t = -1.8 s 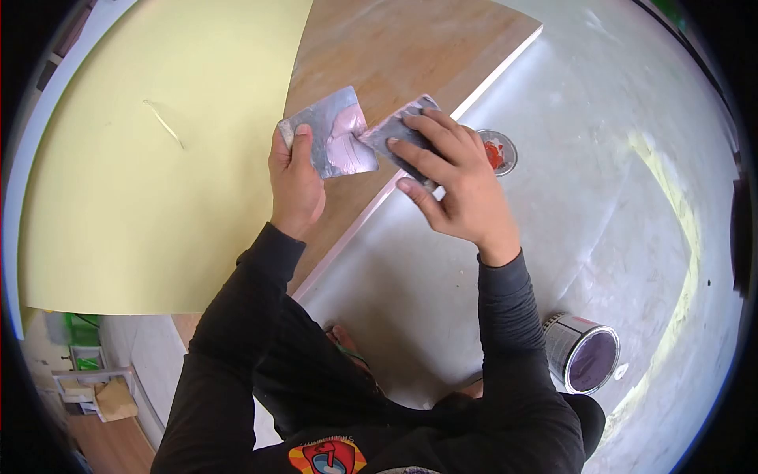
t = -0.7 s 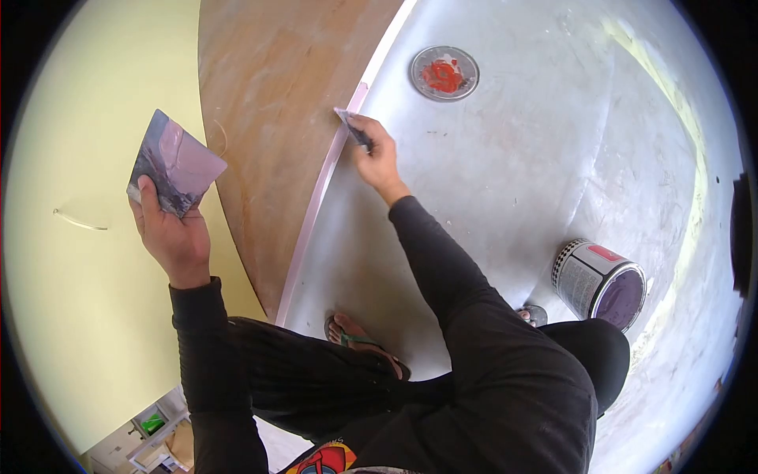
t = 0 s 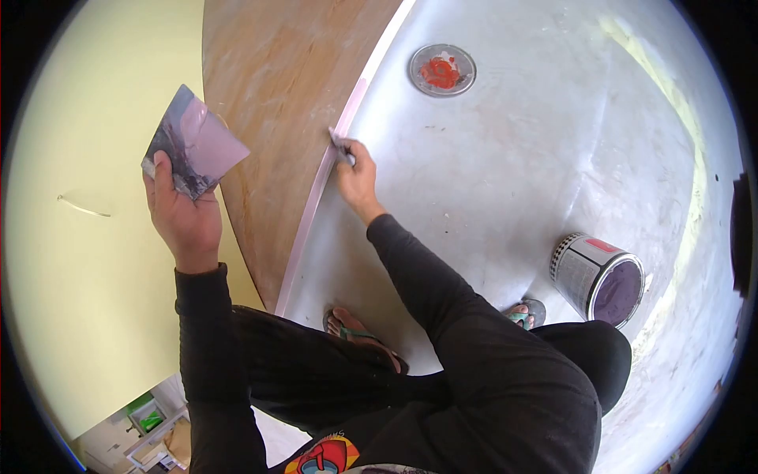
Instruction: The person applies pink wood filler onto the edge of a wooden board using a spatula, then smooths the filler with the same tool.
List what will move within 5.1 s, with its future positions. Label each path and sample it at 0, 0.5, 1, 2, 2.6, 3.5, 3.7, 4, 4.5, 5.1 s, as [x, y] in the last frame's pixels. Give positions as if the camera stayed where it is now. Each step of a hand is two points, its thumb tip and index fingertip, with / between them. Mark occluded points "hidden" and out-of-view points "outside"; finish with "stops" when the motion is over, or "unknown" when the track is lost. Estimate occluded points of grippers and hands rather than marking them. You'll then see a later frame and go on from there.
wide metal scraper with pink filler: [195, 142] [250, 141] [209, 138] [172, 145] [187, 137] [215, 128] [243, 133] [244, 140] [175, 156] [172, 156]
dark metal spatula: [340, 146] [305, 92] [300, 122] [383, 80] [385, 69] [342, 123] [313, 75] [267, 126] [386, 76] [328, 193]
left hand: [153, 157]/[161, 138] [214, 154]/[229, 134] [173, 159]/[175, 135] [134, 170]/[140, 156] [148, 157]/[153, 142] [173, 152]/[184, 131] [207, 148]/[222, 124] [207, 153]/[217, 129] [142, 180]/[152, 153] [140, 180]/[148, 154]
right hand: [351, 162]/[342, 141] [345, 99]/[320, 63] [330, 142]/[313, 116] [379, 87]/[386, 77] [395, 71]/[389, 66] [365, 114]/[344, 108] [374, 74]/[325, 46] [304, 150]/[278, 116] [392, 93]/[383, 65] [334, 205]/[326, 182]

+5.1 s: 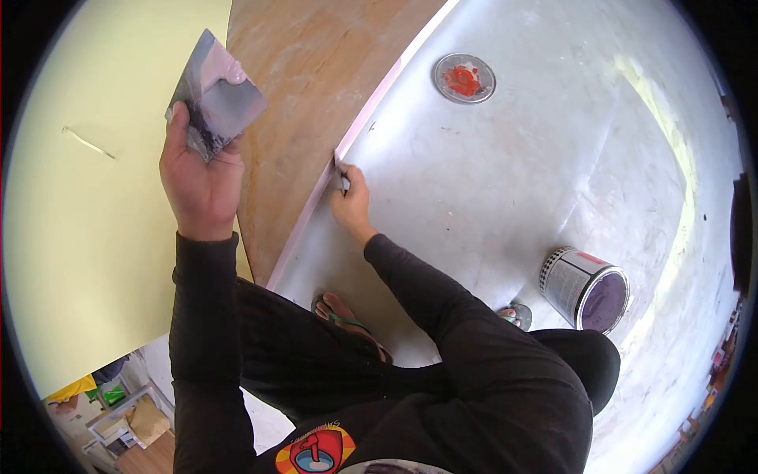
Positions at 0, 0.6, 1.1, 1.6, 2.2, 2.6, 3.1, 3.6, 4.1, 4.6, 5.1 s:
wide metal scraper with pink filler: [214, 96] [255, 92] [172, 94] [174, 118] [179, 114] [178, 117] [194, 103] [272, 102] [234, 74] [188, 43] [195, 37]
dark metal spatula: [341, 175] [389, 70] [350, 145] [357, 142] [412, 73] [368, 129] [323, 212] [360, 53] [364, 106] [208, 13] [443, 70]
left hand: [173, 113]/[189, 88] [211, 98]/[222, 81] [131, 119]/[138, 102] [130, 141]/[137, 120] [139, 131]/[148, 109] [139, 134]/[148, 110] [148, 122]/[162, 97] [228, 110]/[253, 88] [185, 87]/[205, 61] [162, 58]/[181, 35] [151, 57]/[161, 42]
right hand: [346, 188]/[341, 164] [419, 96]/[374, 56] [383, 162]/[348, 138] [356, 161]/[359, 138] [412, 89]/[410, 66] [371, 146]/[367, 122] [339, 221]/[322, 198] [375, 101]/[371, 26] [397, 129]/[344, 96] [281, 3]/[202, 17] [457, 91]/[438, 66]

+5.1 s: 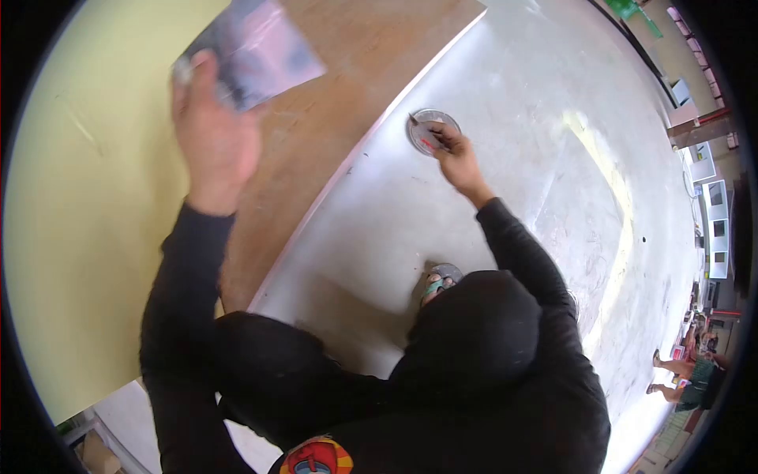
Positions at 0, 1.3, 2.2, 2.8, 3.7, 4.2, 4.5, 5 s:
wide metal scraper with pink filler: [252, 53] [193, 115] [354, 112] [312, 85] [373, 116] [362, 97] [367, 98] [318, 98]
dark metal spatula: [428, 132] [394, 117] [395, 145] [374, 144] [416, 108] [441, 112] [411, 98] [427, 97]
left hand: [204, 55]/[212, 42] [168, 117]/[186, 101] [335, 107]/[346, 100] [285, 84]/[302, 66] [351, 112]/[359, 107] [341, 96]/[337, 87] [355, 102]/[349, 97] [301, 94]/[277, 87]
right hand: [437, 151]/[424, 127] [394, 130]/[393, 113] [413, 161]/[395, 139] [372, 161]/[375, 137] [424, 133]/[418, 91] [453, 135]/[435, 102] [428, 131]/[405, 108] [428, 110]/[431, 92]

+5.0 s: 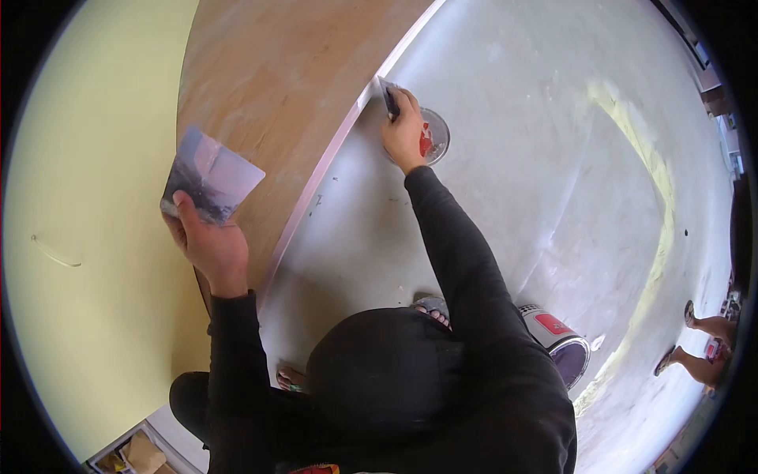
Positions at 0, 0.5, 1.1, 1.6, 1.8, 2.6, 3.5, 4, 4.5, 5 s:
wide metal scraper with pink filler: [211, 175] [213, 177] [278, 176] [274, 151] [278, 152] [217, 175] [285, 169] [284, 144] [296, 127] [225, 165]
dark metal spatula: [388, 98] [386, 95] [355, 144] [372, 142] [330, 135] [382, 80] [371, 126] [382, 148] [338, 151] [406, 68]
left hand: [179, 193]/[170, 178] [176, 192]/[169, 173] [256, 178]/[268, 168] [240, 161]/[242, 146] [257, 160]/[255, 145] [187, 185]/[171, 173] [259, 173]/[274, 161] [245, 148]/[258, 131] [280, 129]/[279, 132] [187, 176]/[179, 165]
right hand: [393, 114]/[392, 91] [392, 114]/[386, 90] [365, 167]/[345, 138] [400, 174]/[361, 146] [369, 164]/[329, 142] [380, 97]/[382, 76] [379, 145]/[357, 120] [399, 170]/[367, 149] [374, 168]/[338, 148] [408, 82]/[408, 62]

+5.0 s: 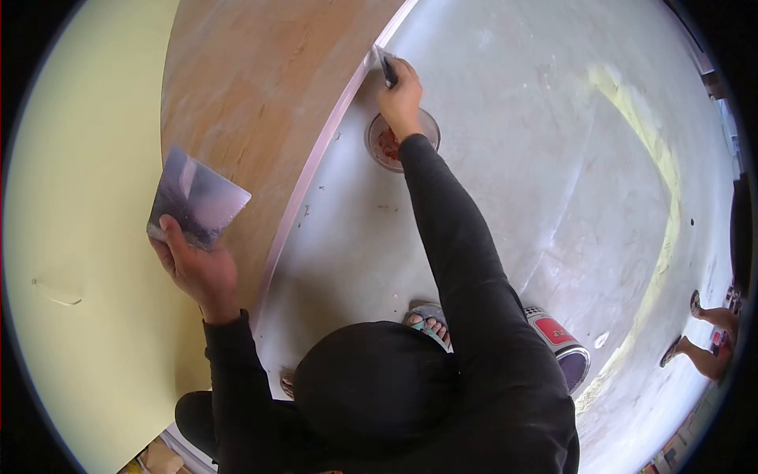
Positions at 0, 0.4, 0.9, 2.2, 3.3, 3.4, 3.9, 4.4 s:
wide metal scraper with pink filler: [197, 199] [203, 201] [226, 203] [192, 223] [254, 217] [238, 211] [238, 170] [198, 133]
dark metal spatula: [386, 65] [386, 82] [363, 91] [368, 80] [308, 229] [312, 230] [273, 174] [223, 36]
left hand: [159, 220]/[153, 203] [178, 220]/[155, 208] [192, 212]/[189, 199] [165, 242]/[172, 211] [226, 224]/[240, 203] [208, 223]/[217, 201] [230, 187]/[233, 172] [169, 156]/[188, 127]
right hand: [390, 80]/[388, 59] [389, 96]/[384, 68] [370, 108]/[359, 84] [368, 97]/[364, 75] [327, 243]/[286, 226] [343, 234]/[298, 218] [312, 194]/[268, 183] [244, 29]/[234, 5]

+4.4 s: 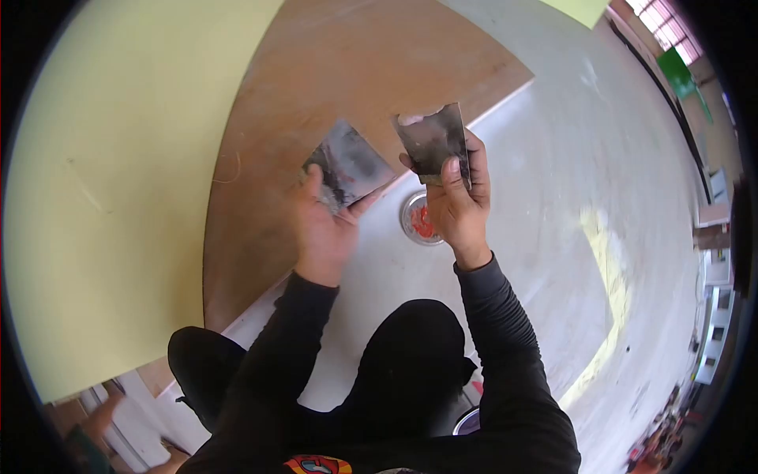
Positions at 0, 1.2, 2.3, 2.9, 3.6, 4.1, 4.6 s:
wide metal scraper with pink filler: [346, 166] [352, 58] [340, 155] [341, 156] [340, 157] [341, 157] [367, 155]
dark metal spatula: [434, 142] [450, 139] [466, 153] [438, 171] [451, 148] [461, 146] [441, 181]
left hand: [314, 167]/[335, 152] [323, 57]/[336, 49] [338, 149]/[351, 146] [335, 152]/[351, 146] [339, 149]/[351, 146] [336, 154]/[352, 147] [357, 146]/[371, 144]
right hand: [454, 157]/[448, 124] [477, 149]/[446, 131] [462, 166]/[467, 150] [443, 186]/[442, 166] [449, 162]/[457, 146] [460, 161]/[462, 142] [439, 197]/[438, 171]

